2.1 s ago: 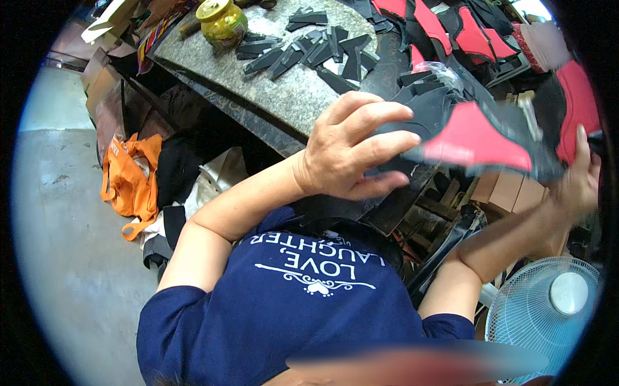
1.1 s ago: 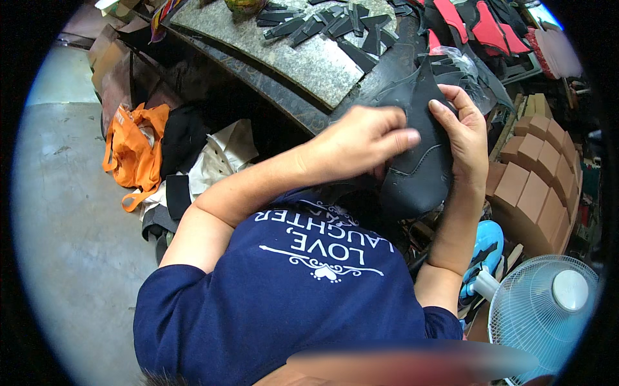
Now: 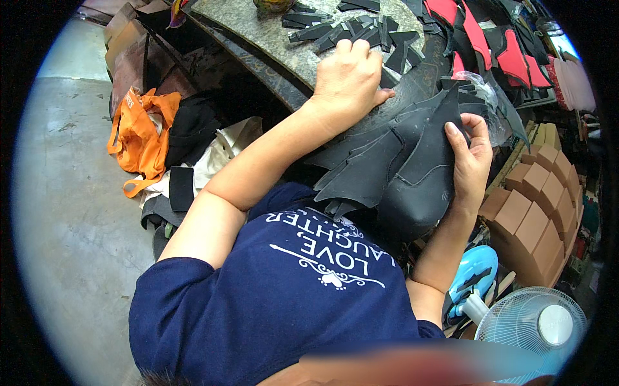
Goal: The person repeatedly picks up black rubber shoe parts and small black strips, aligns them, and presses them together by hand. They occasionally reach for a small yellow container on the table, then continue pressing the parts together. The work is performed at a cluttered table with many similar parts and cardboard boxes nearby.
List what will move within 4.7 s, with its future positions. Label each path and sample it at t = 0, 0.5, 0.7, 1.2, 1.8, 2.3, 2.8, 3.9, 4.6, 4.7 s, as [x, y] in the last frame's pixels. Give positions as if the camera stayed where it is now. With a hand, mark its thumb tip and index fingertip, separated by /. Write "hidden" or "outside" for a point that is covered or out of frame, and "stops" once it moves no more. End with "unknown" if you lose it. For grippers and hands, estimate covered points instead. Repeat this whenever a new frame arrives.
black and red shoe upper: [426, 164] [423, 171] [423, 172] [420, 177] [418, 173] [418, 173] [417, 185] [412, 198] [413, 220] [418, 232]
small black strip: [385, 78] [365, 78] [369, 84] [412, 90] [419, 99] [424, 102] [432, 115] [436, 128] [449, 163] [458, 183]
left hand: [390, 93]/[376, 59] [366, 99]/[355, 75] [364, 96]/[361, 72] [414, 96]/[411, 73] [423, 102]/[419, 81] [427, 126]/[428, 100] [424, 142]/[431, 124] [437, 147]/[432, 141] [445, 179]/[441, 174] [450, 206]/[442, 189]
right hand: [446, 124]/[454, 118] [449, 123]/[456, 115] [449, 123]/[457, 115] [438, 136]/[454, 123] [433, 134]/[447, 120] [430, 136]/[447, 124] [446, 128]/[449, 127] [444, 140]/[451, 142] [462, 165]/[462, 165] [480, 181]/[476, 186]

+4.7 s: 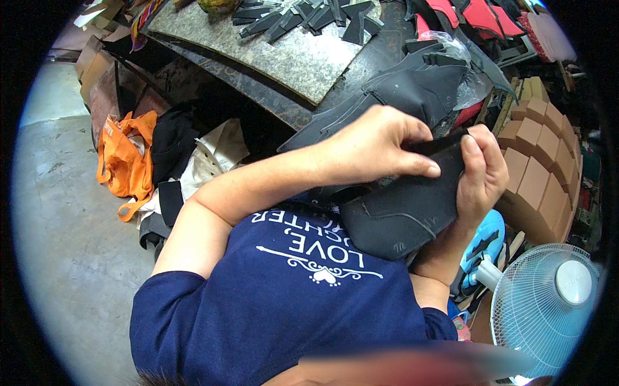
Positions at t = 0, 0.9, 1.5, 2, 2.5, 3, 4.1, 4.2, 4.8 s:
black and red shoe upper: [404, 203] [403, 135] [398, 106] [390, 133] [390, 133] [390, 133] [390, 133] [390, 133] [397, 129]
small black strip: [440, 144] [461, 75] hidden hidden hidden hidden hidden hidden hidden
left hand: [436, 170]/[425, 153] [377, 148]/[408, 98] [376, 141]/[409, 121] outside outside outside [361, 48]/[338, 20] [383, 72]/[360, 47] [387, 158]/[397, 98]
right hand: [463, 137]/[460, 143] [481, 80]/[473, 87] [415, 85]/[428, 63] outside outside outside [440, 57]/[442, 20] [440, 67]/[440, 31] [422, 89]/[421, 54]

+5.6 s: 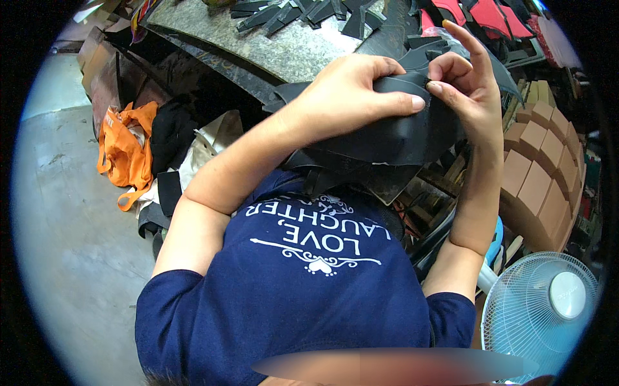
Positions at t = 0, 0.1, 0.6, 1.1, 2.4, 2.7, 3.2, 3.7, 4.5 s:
black and red shoe upper: [392, 125] [386, 129] [382, 139] [375, 141] [388, 144] [387, 150] [387, 151] [388, 148] [382, 150]
left hand: [413, 109]/[401, 82] [411, 99]/[403, 86] [401, 112]/[399, 94] [390, 122]/[387, 100] [387, 130]/[390, 120] [384, 132]/[386, 120] [382, 134]/[384, 122] stops
right hand: [428, 88]/[440, 26] [426, 86]/[443, 31] [420, 98]/[425, 79] [436, 96]/[438, 83] [410, 124]/[411, 115] [422, 110]/[424, 112] [408, 129]/[411, 121] [445, 100]/[440, 94] [406, 133]/[407, 117]

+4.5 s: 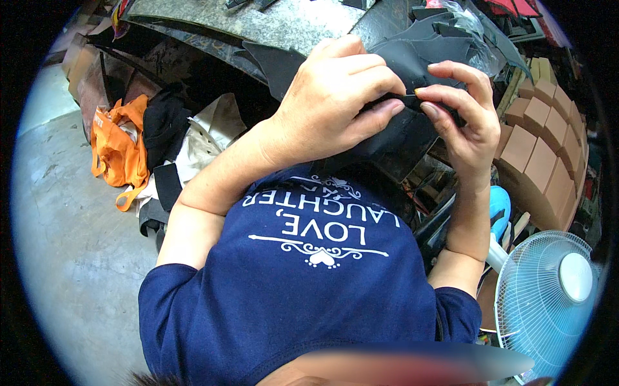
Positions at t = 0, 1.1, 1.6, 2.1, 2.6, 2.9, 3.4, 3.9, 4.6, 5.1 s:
black and red shoe upper: [397, 125] [400, 121] [414, 121] [397, 89] [403, 87] stops
black and red shoe upper: hidden hidden hidden outside outside outside outside outside outside [569, 75]
left hand: [394, 109]/[393, 94] [395, 105]/[392, 93] [411, 141]/[410, 48] [393, 121]/[379, 38] [388, 136]/[403, 67] [383, 130]/[396, 60] [338, 40]/[341, 21] [342, 40]/[345, 31] [345, 40]/[347, 32] [367, 56]/[362, 22]
right hand: [421, 107]/[422, 90] [469, 130]/[449, 69] [422, 54]/[433, 14] [448, 87]/[454, 23] [477, 69]/[460, 48] [514, 78]/[492, 85] [499, 82]/[501, 82] [522, 65]/[521, 68] outside unknown

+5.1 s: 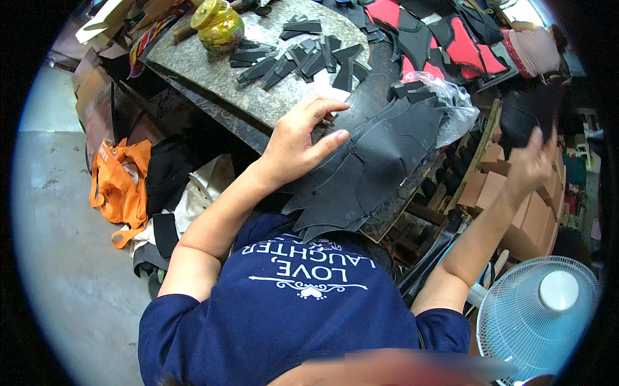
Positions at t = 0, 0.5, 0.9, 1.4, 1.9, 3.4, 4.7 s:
black and red shoe upper: [530, 116] [511, 253] [424, 152] [411, 141] [404, 158] [391, 173] [395, 186]
small black strip: [343, 75] [343, 75] [343, 75] [347, 66] [346, 68] [369, 98] [385, 118]
left hand: [349, 138]/[347, 106] [381, 206]/[406, 142] [360, 228]/[382, 157] [352, 90]/[338, 77] [347, 79]/[340, 71] [369, 104]/[366, 83] [385, 146]/[394, 129]
right hand: [537, 130]/[543, 121] [551, 209]/[553, 158] [454, 102]/[441, 85] [430, 112]/[431, 92] [427, 127]/[426, 100] [401, 148]/[406, 120] [426, 131]/[424, 119]

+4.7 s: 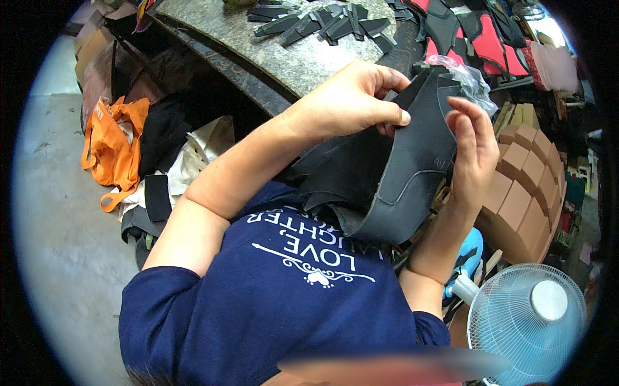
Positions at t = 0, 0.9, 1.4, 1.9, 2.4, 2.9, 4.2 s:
black and red shoe upper: [414, 164] [402, 203] [403, 207] [415, 242] [409, 149] [395, 138] [406, 127]
small black strip: [411, 92] [436, 128] [445, 137] [465, 190] [459, 81] hidden hidden
left hand: [408, 121]/[417, 105] [433, 142]/[428, 138] [437, 155]/[434, 144] [453, 219]/[443, 200] [377, 175]/[395, 108] [354, 152]/[400, 133] [366, 193]/[389, 132]
right hand: [451, 114]/[449, 101] [451, 130]/[457, 121] [461, 132]/[462, 129] [484, 182]/[486, 171] [483, 81]/[481, 83] [443, 102]/[469, 70] outside

